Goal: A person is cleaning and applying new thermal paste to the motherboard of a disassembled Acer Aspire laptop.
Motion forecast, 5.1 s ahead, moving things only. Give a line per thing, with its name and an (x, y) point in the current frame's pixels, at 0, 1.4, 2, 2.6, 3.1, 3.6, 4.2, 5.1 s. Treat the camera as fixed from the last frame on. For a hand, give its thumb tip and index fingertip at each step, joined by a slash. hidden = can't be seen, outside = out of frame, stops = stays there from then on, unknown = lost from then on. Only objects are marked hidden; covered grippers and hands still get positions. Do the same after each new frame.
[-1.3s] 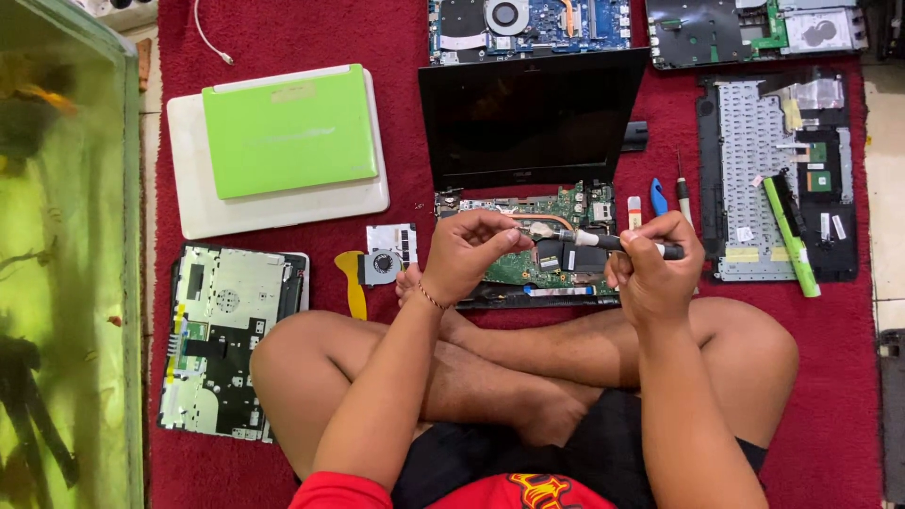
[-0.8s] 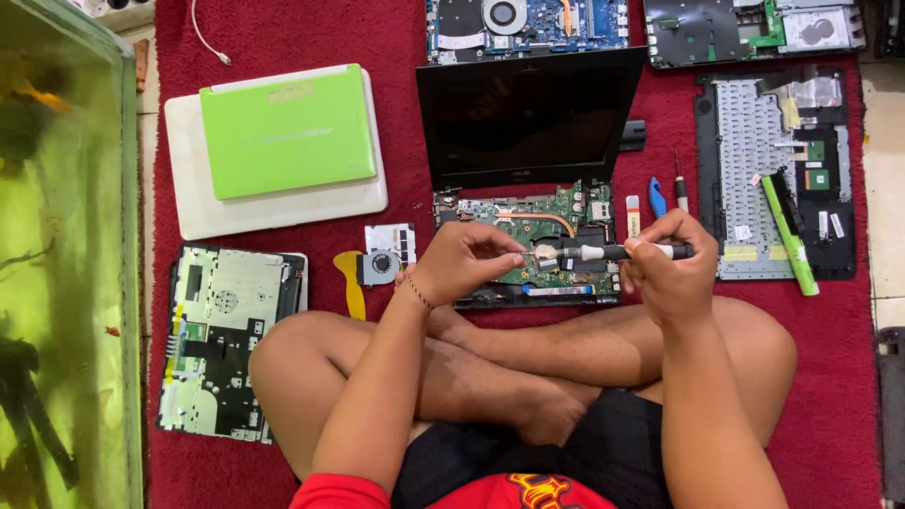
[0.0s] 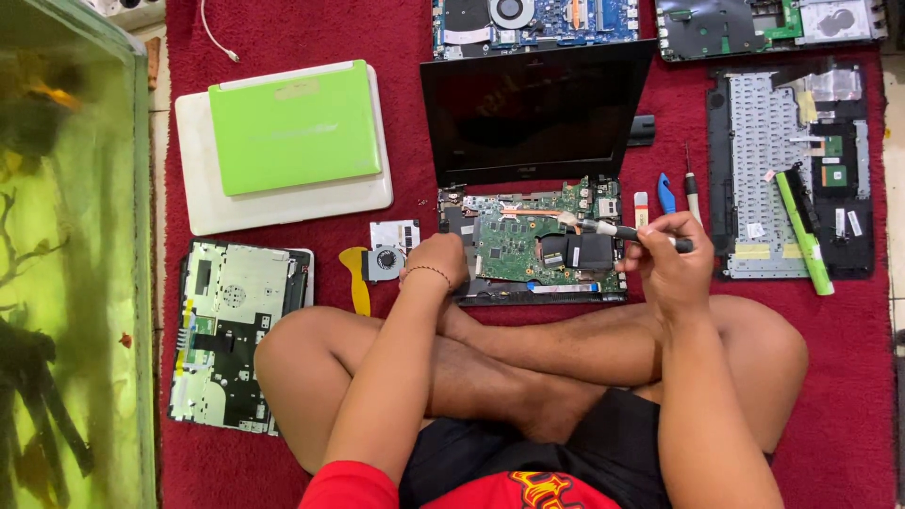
green motherboard with copper heat pipe: (529, 238) (538, 250) (531, 242) (494, 253) (487, 259) (485, 262) stops
black and white screwdriver with wrapped tip: (625, 232) (593, 219) (611, 225) (605, 252) (597, 274) (583, 274) (569, 266) (562, 252)
left hand: (459, 265)/(454, 264) (514, 228)/(517, 223) (496, 215)/(498, 207) (482, 229)/(480, 222) (484, 235)/(482, 227) (494, 238)/(490, 227) (499, 244)/(499, 235) (502, 244)/(503, 239)
right hand: (640, 227)/(650, 230) (586, 214)/(594, 210) (623, 230)/(642, 225) (611, 267)/(632, 265) (612, 281)/(632, 285) (592, 283)/(608, 288) (577, 275)/(587, 279) (568, 265)/(596, 244)

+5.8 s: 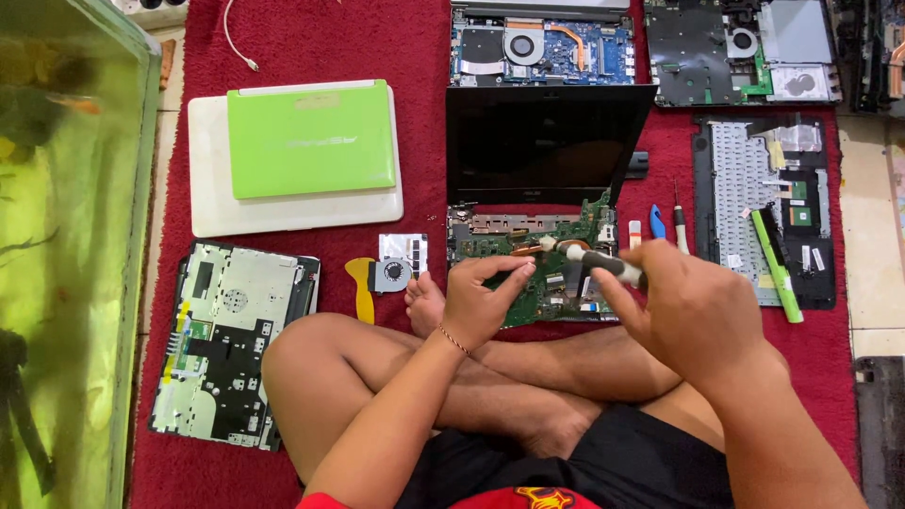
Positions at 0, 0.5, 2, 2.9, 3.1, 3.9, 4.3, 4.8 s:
black and white screwdriver with wrapped tip: (594, 260) (582, 264) (581, 254) (576, 255) (585, 249) (588, 253) (596, 251) (603, 258)
left hand: (530, 268)/(532, 264) (528, 266)/(531, 264) (524, 262)/(527, 258) (520, 259)/(521, 255) (521, 260)/(521, 255) (525, 263)/(528, 259) (534, 266)/(535, 260) (513, 246)/(514, 242)
right hand: (601, 277)/(636, 265) (591, 276)/(638, 275) (601, 259)/(651, 279) (592, 264)/(631, 259) (593, 269)/(618, 239) (593, 266)/(630, 265) (594, 272)/(619, 237) (607, 268)/(629, 257)

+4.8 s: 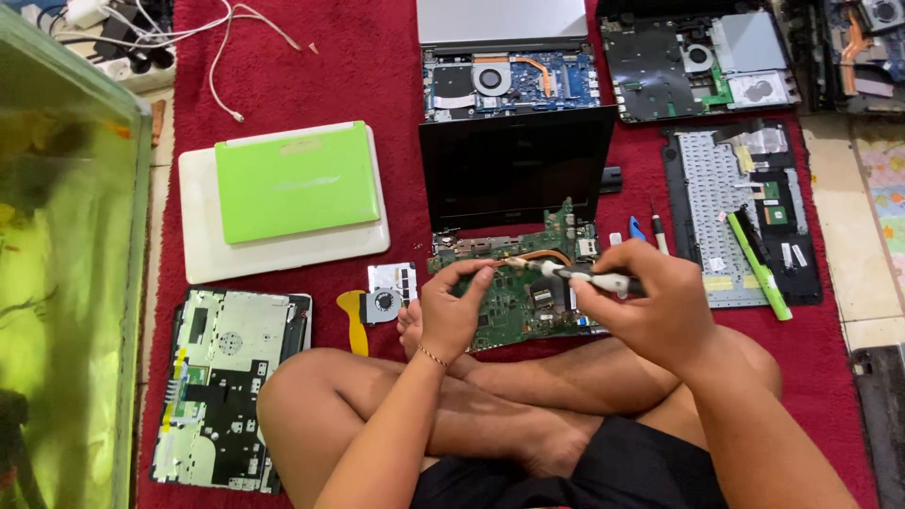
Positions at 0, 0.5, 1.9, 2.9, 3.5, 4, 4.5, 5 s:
black and white screwdriver with wrapped tip: (574, 274) (584, 284) (562, 281) (550, 285) (543, 285) stops
left hand: (491, 268)/(491, 265) (504, 284)/(502, 276) (486, 284)/(486, 257) stops
right hand: (579, 284)/(598, 271) (595, 285)/(613, 273) (570, 289)/(584, 278) (553, 298)/(572, 271) (548, 292)/(584, 289) (546, 287)/(582, 283) (546, 293)/(579, 278) (541, 294)/(580, 283)

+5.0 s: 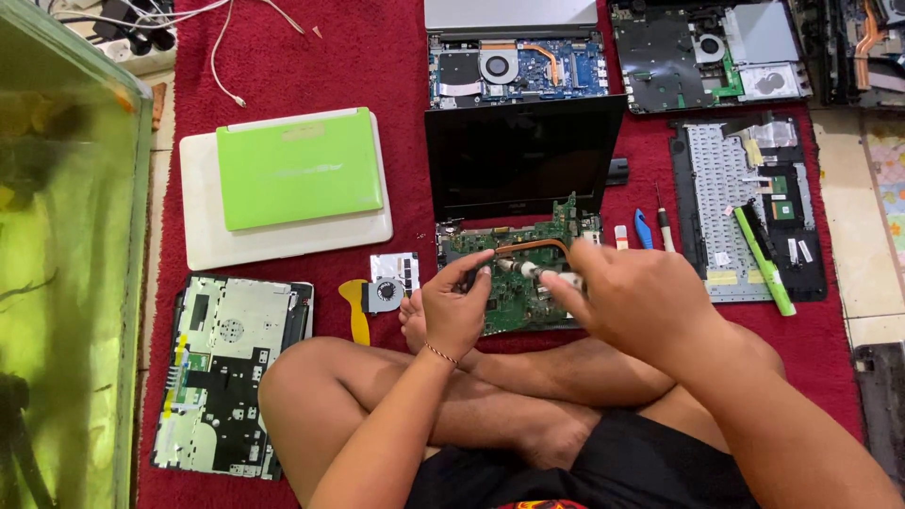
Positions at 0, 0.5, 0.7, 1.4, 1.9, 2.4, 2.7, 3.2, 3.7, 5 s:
green motherboard with copper heat pipe: (509, 277) (510, 274) (509, 275) (516, 282) (515, 282) (507, 274) (507, 274) (504, 276) (498, 263) (487, 250)
black and white screwdriver with wrapped tip: (544, 274) (545, 270) (545, 271) (546, 273) (546, 275) (542, 271) (541, 274) (535, 278) (669, 216) hidden
blue-handled paintbrush: (643, 232) (643, 232) (643, 232) (643, 232) (643, 232) (643, 232) (643, 232) (643, 232) (643, 232) (604, 265)
left hand: (485, 270)/(490, 247) (486, 268)/(482, 236) (485, 268)/(481, 237) (495, 278)/(489, 247) (496, 271)/(494, 243) (484, 262)/(479, 233) (483, 262)/(477, 237) (481, 265)/(475, 236) (473, 252)/(447, 223) (452, 246)/(452, 260)
right hand: (547, 285)/(587, 274) (555, 283)/(582, 268) (550, 285)/(576, 262) (548, 275)/(590, 273) (546, 283)/(587, 281) (550, 288)/(571, 264) (548, 291)/(562, 266) (540, 290)/(560, 281) (671, 235)/(663, 224) (572, 248)/(582, 257)

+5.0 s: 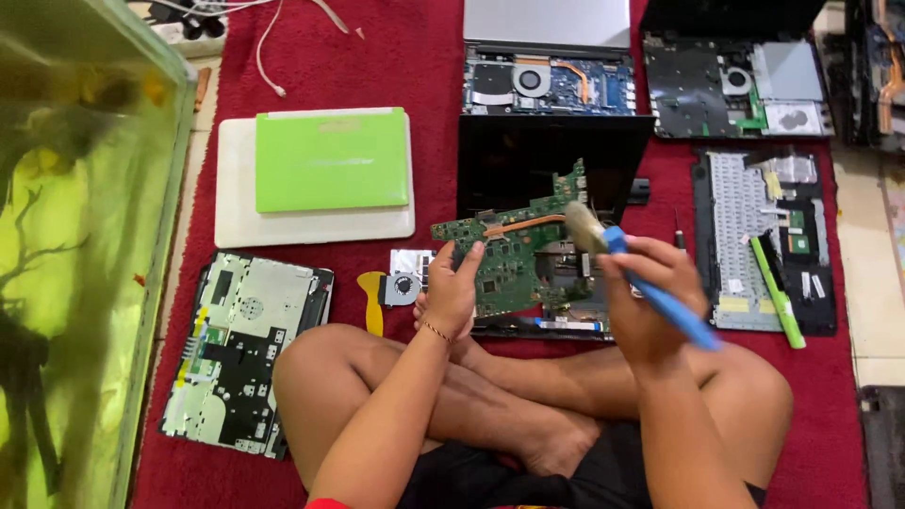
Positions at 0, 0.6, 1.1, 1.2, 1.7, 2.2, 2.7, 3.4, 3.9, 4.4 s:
green motherboard with copper heat pipe: (512, 253) (537, 271) (533, 269) (536, 268) (527, 257) (552, 235) (526, 236) (509, 234) (496, 239) (471, 228)
blue-handled paintbrush: (636, 271) (625, 231) (658, 264) (687, 237) (675, 273) (536, 275) (565, 275) (581, 280) (714, 241) (672, 273)
left hand: (478, 246)/(476, 259) (506, 257)/(494, 278) (503, 253)/(492, 272) (498, 255)/(493, 270) (487, 246)/(482, 264) (510, 260)/(504, 263) (474, 239)/(491, 248) (493, 242)/(482, 247) (470, 241)/(468, 232) (439, 231)/(437, 248)
right hand: (601, 255)/(611, 264) (598, 216)/(599, 221) (604, 254)/(629, 252) (668, 221)/(663, 225) (623, 258)/(631, 260) (500, 272)/(504, 268) (540, 268)/(548, 263) (551, 278)/(563, 276) (686, 234)/(722, 226) (648, 281)/(668, 266)

